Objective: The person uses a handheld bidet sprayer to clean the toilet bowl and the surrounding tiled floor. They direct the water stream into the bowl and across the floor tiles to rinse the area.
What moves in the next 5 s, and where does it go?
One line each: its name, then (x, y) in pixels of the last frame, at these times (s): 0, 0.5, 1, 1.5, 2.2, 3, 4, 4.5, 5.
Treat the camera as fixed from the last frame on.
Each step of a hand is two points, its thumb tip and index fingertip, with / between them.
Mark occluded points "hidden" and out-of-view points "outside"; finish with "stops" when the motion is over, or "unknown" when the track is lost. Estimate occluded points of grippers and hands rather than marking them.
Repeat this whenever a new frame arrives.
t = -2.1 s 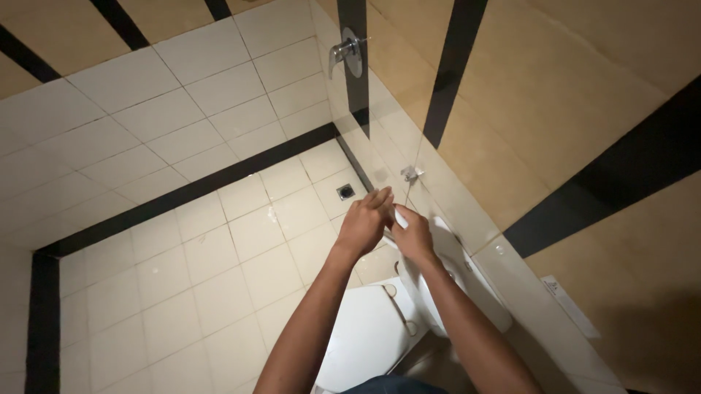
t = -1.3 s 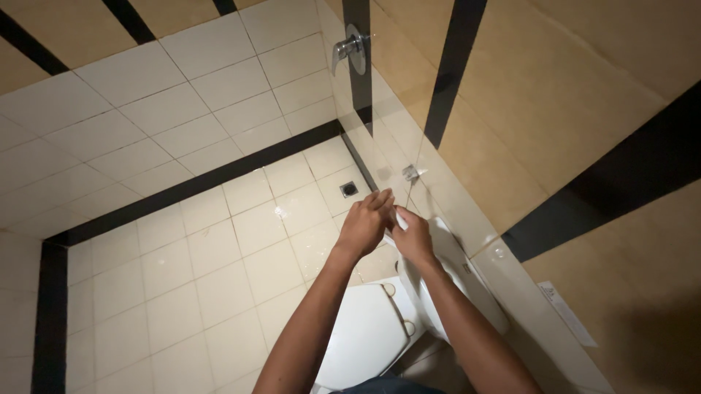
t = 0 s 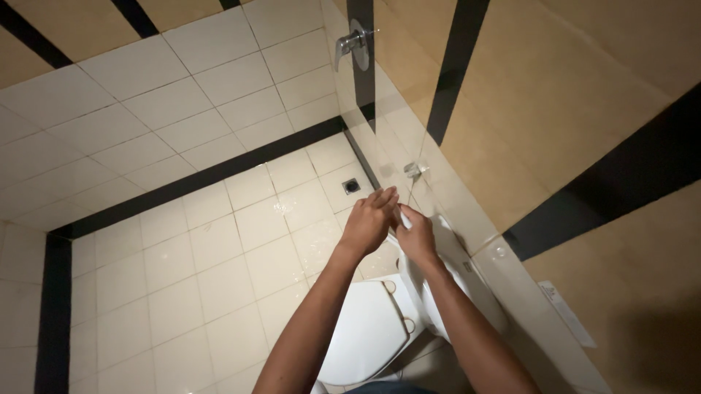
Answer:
white handheld bidet sprayer with hose: (404, 220) (400, 221) (392, 231) (398, 253) (409, 267) (400, 256) (389, 250) (391, 254) (395, 263)
left hand: (386, 218)/(396, 195) (383, 221)/(392, 197) (377, 229)/(386, 207) (381, 245)/(394, 228) (396, 260)/(409, 244) (384, 250)/(395, 232) (371, 247)/(381, 230) (374, 249)/(385, 233) (377, 262)/(389, 242)
right hand: (396, 220)/(398, 203) (389, 220)/(396, 206) (385, 229)/(392, 216) (392, 249)/(401, 237) (402, 264)/(410, 251) (392, 254)/(403, 240) (382, 249)/(390, 236) (384, 254)/(394, 240) (387, 261)/(400, 248)

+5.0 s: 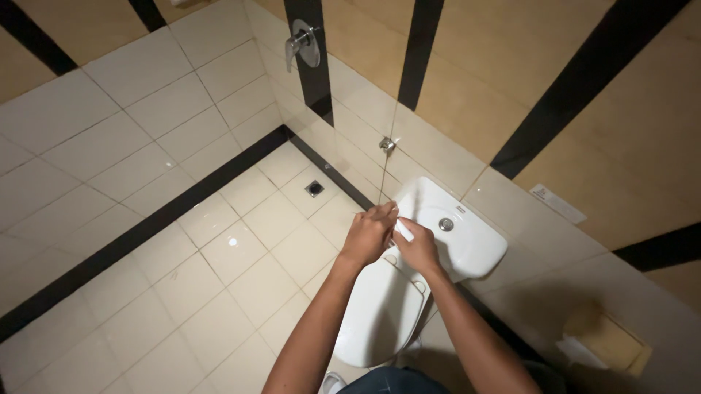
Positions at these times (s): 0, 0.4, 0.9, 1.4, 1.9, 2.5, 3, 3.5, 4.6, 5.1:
white handheld bidet sprayer with hose: (403, 230) (396, 236) (359, 246) (332, 254) (338, 256) (369, 249) (400, 244) (424, 244) (453, 255) (464, 261)
left hand: (390, 232)/(396, 211) (382, 237)/(388, 218) (343, 246)/(348, 228) (314, 255)/(319, 238) (320, 258)/(324, 238) (355, 249)/(359, 230) (386, 241)/(391, 224) (412, 241)/(416, 224) (441, 252)/(449, 232) (454, 257)/(462, 239)
right hand: (394, 232)/(400, 218) (388, 238)/(395, 223) (351, 249)/(354, 231) (323, 257)/(327, 239) (330, 260)/(335, 242) (361, 252)/(366, 235) (390, 247)/(396, 232) (413, 246)/(418, 232) (442, 255)/(448, 243) (454, 263)/(459, 249)

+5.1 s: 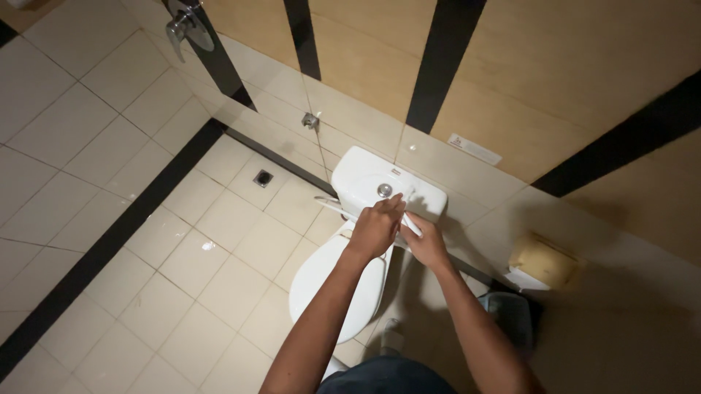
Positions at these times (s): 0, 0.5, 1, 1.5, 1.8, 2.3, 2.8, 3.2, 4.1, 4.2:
white handheld bidet sprayer with hose: (410, 223) (415, 226) (427, 228) (427, 227) (412, 223) (385, 222) (366, 222) (360, 221) (351, 239) (351, 245)
left hand: (397, 223)/(402, 203) (401, 225)/(406, 204) (413, 227)/(421, 207) (413, 227)/(419, 205) (399, 224)/(402, 203) (373, 222)/(372, 204) (353, 227)/(351, 207) (340, 230)/(343, 207) (334, 244)/(336, 221) (333, 249)/(335, 224)
right hand: (402, 227)/(406, 212) (405, 228)/(406, 214) (420, 229)/(419, 216) (418, 228)/(422, 215) (405, 226)/(407, 212) (379, 225)/(379, 210) (360, 227)/(359, 211) (351, 227)/(352, 212) (345, 244)/(347, 236) (343, 248)/(344, 245)

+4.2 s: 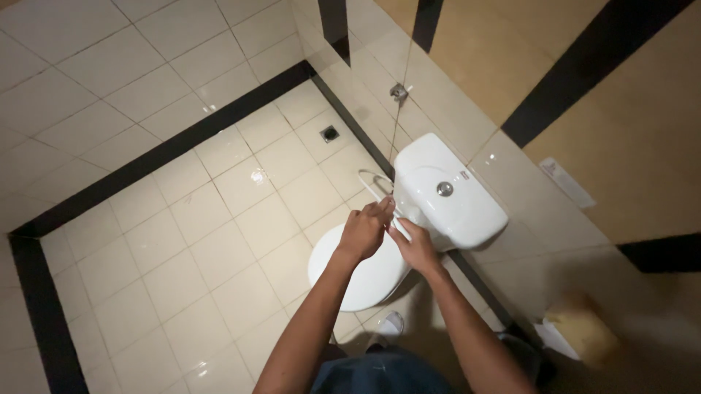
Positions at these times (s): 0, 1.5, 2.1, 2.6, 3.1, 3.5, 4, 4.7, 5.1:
white handheld bidet sprayer with hose: (400, 228) (355, 270) (379, 296) (386, 307) (370, 305) (353, 300) (360, 294) (365, 304) (357, 314)
left hand: (381, 225)/(392, 202) (336, 267)/(351, 249) (358, 294)/(374, 276) (364, 307)/(380, 287) (348, 307)/(363, 285) (333, 301)/(346, 280) (340, 295)/(354, 276) (345, 304)/(358, 284) (337, 313)/(351, 292)
right hand: (390, 227)/(392, 225) (343, 269)/(357, 261) (367, 296)/(378, 288) (375, 309)/(383, 300) (359, 307)/(366, 297) (341, 301)/(350, 291) (349, 296)/(360, 286) (354, 306)/(364, 296) (345, 314)/(352, 305)

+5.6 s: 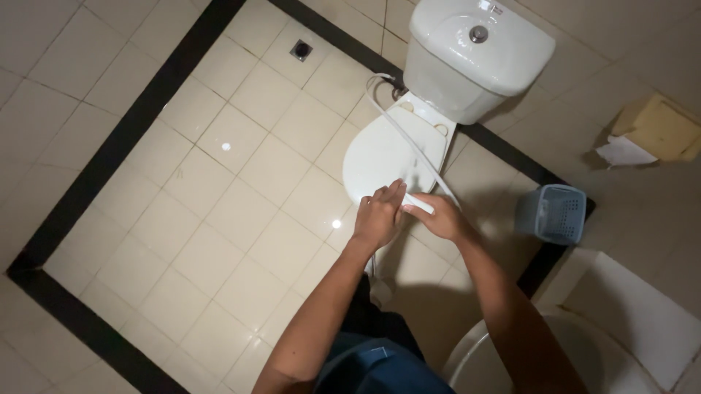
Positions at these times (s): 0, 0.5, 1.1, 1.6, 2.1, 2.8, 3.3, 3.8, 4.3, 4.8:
white handheld bidet sprayer with hose: (417, 204) (398, 212) (369, 222) (345, 231) (333, 232) (352, 248) (373, 250) (400, 242) (423, 223) (420, 205)
left hand: (398, 212)/(402, 185) (379, 222)/(381, 196) (351, 232)/(350, 207) (328, 241)/(325, 214) (317, 242)/(315, 215) (335, 254)/(339, 231) (355, 256)/(362, 229) (381, 248)/(387, 221) (403, 229)/(409, 202) (402, 213)/(403, 188)
right hand: (406, 209)/(407, 198) (387, 217)/(390, 207) (359, 228)/(361, 216) (333, 237)/(334, 226) (321, 239)/(323, 231) (342, 253)/(341, 245) (362, 253)/(362, 243) (389, 245)/(390, 235) (412, 227)/(414, 214) (410, 211)/(411, 199)

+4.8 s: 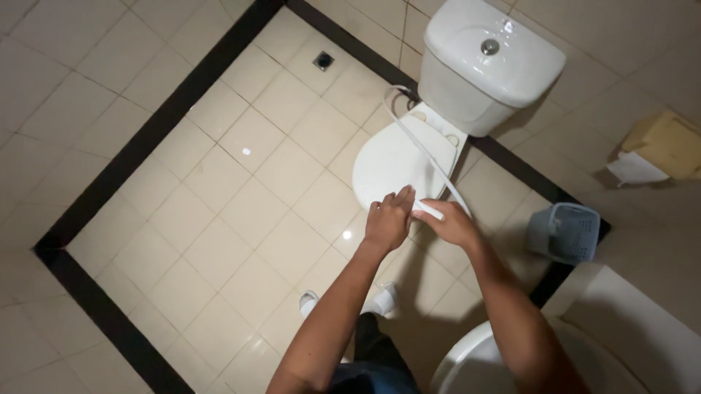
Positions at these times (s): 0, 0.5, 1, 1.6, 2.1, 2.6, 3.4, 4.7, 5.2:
white handheld bidet sprayer with hose: (427, 209) (417, 201) (409, 199) (416, 198) (429, 197) (426, 198) (394, 173) (339, 99) (366, 77)
left hand: (408, 216)/(411, 191) (399, 210)/(399, 183) (392, 210)/(391, 183) (397, 209)/(397, 182) (410, 205)/(412, 180) (404, 208)/(406, 180) (375, 184)/(383, 170) (339, 112)/(331, 104) (360, 86)/(357, 78)
right hand: (416, 214)/(419, 203) (408, 205)/(410, 194) (400, 205)/(403, 193) (404, 204)/(408, 192) (418, 202)/(422, 190) (416, 207)/(416, 189) (387, 181)/(383, 168) (341, 108)/(335, 91) (365, 96)/(355, 70)

